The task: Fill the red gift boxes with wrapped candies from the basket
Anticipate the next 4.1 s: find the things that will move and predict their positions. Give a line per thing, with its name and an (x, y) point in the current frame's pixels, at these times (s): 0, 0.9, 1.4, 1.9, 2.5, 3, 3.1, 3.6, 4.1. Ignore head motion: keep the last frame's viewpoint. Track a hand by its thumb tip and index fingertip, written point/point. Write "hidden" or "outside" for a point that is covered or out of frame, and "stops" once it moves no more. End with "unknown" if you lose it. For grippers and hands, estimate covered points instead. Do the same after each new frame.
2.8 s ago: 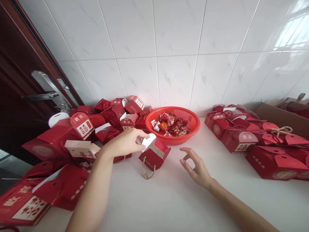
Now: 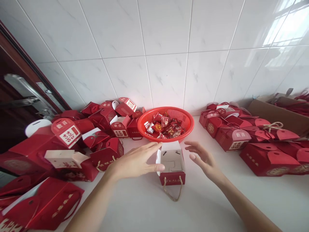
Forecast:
left hand: (165, 166)/(163, 143) (170, 138)/(168, 137) (177, 124)/(171, 125) (170, 123)/(168, 124) (173, 140)/(173, 137) (169, 142)/(174, 142) (171, 141)/(175, 142) (174, 128)/(179, 126) (172, 123)/(170, 123)
right hand: (189, 153)/(185, 144) (186, 152)/(184, 150) (187, 152)/(184, 151) (187, 153)/(184, 152) (187, 155)/(183, 154) (185, 157)/(182, 157) stops

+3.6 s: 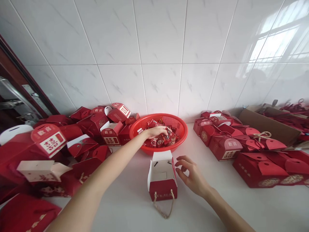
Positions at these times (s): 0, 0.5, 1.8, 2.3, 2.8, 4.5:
left hand: (168, 136)/(173, 134) (166, 131)/(165, 131) (182, 137)/(184, 137) (162, 127)/(161, 126) (163, 127)/(162, 126) unknown
right hand: (179, 168)/(175, 170) (179, 169)/(175, 170) (188, 153)/(183, 154) (186, 154)/(181, 156) (185, 155)/(182, 159) (186, 153)/(182, 160)

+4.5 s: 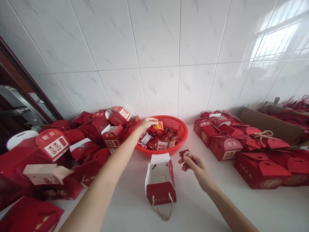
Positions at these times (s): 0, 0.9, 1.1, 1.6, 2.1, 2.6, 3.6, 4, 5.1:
red gift box with rope handles: (160, 180) (160, 180) (160, 180) (160, 180) (160, 180) (160, 180) (160, 180) (160, 180) (160, 188)
dark red candy with white label: (185, 154) (193, 154) (192, 154) (191, 155) (190, 155) (189, 156) (192, 153) (194, 158) (166, 159)
red and orange candy packet: hidden (181, 155) (180, 155) (179, 156) (178, 158) (178, 159) (181, 156) (183, 157) (153, 166)
right hand: (184, 154)/(181, 162) (193, 152)/(188, 155) (191, 153)/(186, 155) (191, 153)/(186, 157) (190, 154)/(188, 161) (188, 155)/(187, 163) (192, 151)/(187, 154) (187, 156)/(186, 160) (159, 169)/(162, 172)

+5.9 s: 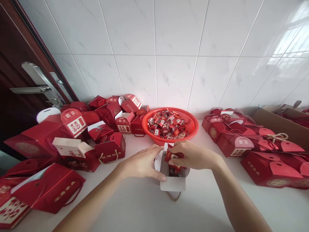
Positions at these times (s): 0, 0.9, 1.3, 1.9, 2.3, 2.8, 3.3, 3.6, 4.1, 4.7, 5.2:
red gift box with rope handles: (173, 171) (173, 172) (173, 172) (174, 174) (173, 178) (175, 178) (175, 177) (176, 176) (176, 173) (172, 167) (171, 165)
red and orange candy packet: (173, 158) (171, 167) (170, 167) (172, 176) (172, 176) hidden hidden hidden hidden hidden hidden
left hand: (167, 181)/(167, 153) (167, 182)/(168, 156) (167, 182)/(167, 155) (167, 159)/(154, 168) (158, 172)/(154, 165) (168, 183)/(163, 183) (168, 173)/(166, 171) (173, 174)/(178, 154) (175, 173)/(172, 161) (172, 165)/(167, 159) (171, 163)/(166, 157)
right hand: (172, 161)/(177, 166) (178, 162)/(166, 157) (178, 162)/(173, 165) (184, 160)/(178, 156) (182, 167)/(176, 154) (185, 171)/(173, 152) (179, 157)/(179, 159) (181, 167)/(178, 170) (188, 158)/(184, 153) (185, 154)/(186, 156) (183, 150)/(179, 142)

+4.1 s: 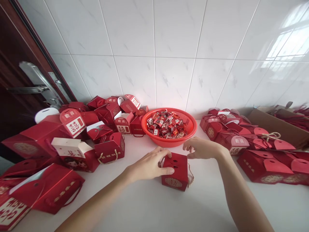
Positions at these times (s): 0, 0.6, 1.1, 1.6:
red gift box with rope handles: (175, 171) (172, 165) (170, 164) (172, 166)
left hand: (174, 171)/(171, 160) (171, 164)/(166, 158) (171, 161)/(165, 156) (168, 161)/(172, 135)
right hand: (187, 157)/(182, 152) (184, 153)/(185, 154) (182, 148)/(178, 141) (172, 148)/(172, 143)

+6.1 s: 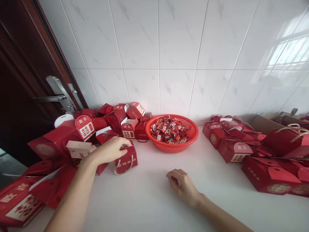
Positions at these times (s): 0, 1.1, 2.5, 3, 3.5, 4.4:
red gift box with rope handles: (125, 157) (172, 164) (167, 171) (161, 172) (158, 168) (158, 170)
left hand: (127, 150)/(132, 152) (176, 178)/(173, 188) (161, 176)/(160, 180) (158, 183)/(168, 155) (151, 180)/(164, 155) (156, 183)/(161, 157)
right hand: (171, 178)/(166, 179) (179, 173)/(170, 163) (177, 170)/(178, 164) (175, 171)/(179, 165) (174, 172)/(177, 167) (175, 170)/(175, 166)

